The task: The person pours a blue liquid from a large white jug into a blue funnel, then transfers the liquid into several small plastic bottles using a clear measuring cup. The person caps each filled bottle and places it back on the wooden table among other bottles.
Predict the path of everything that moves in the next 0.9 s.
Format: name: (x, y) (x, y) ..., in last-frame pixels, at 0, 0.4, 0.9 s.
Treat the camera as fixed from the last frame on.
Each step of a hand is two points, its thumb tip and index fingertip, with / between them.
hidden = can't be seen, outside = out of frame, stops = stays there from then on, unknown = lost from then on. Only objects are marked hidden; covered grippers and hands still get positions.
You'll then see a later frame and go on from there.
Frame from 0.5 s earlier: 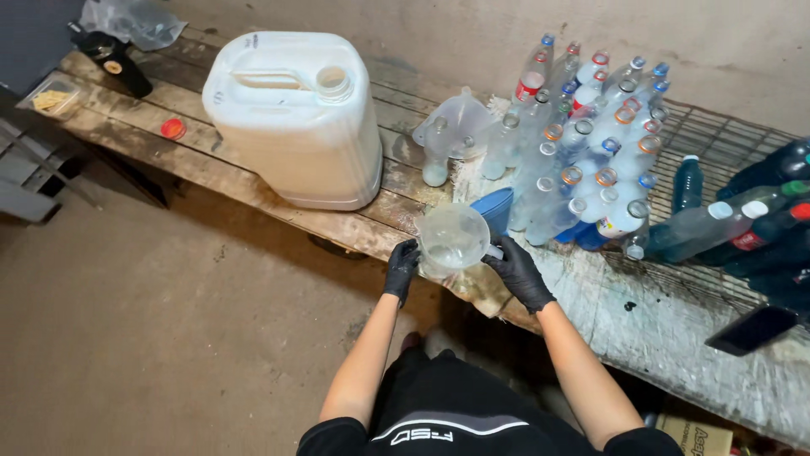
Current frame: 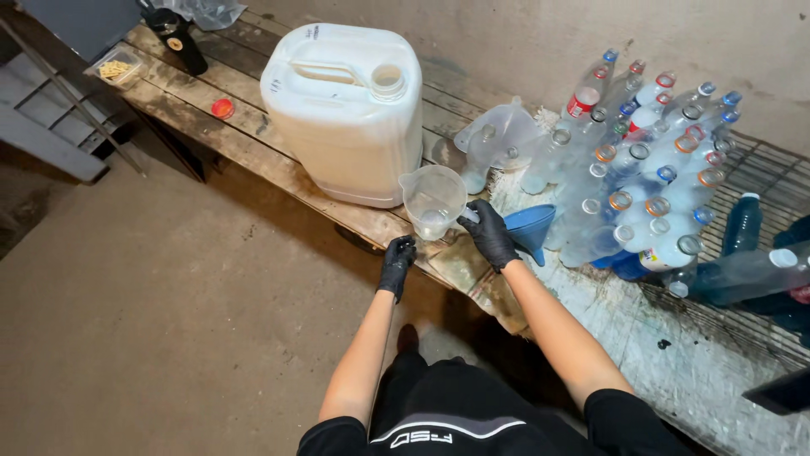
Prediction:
clear plastic measuring cup: (434, 201) (438, 199) (462, 211)
right hand: (455, 208)/(463, 199) (461, 209)/(467, 204) (488, 224)/(493, 221)

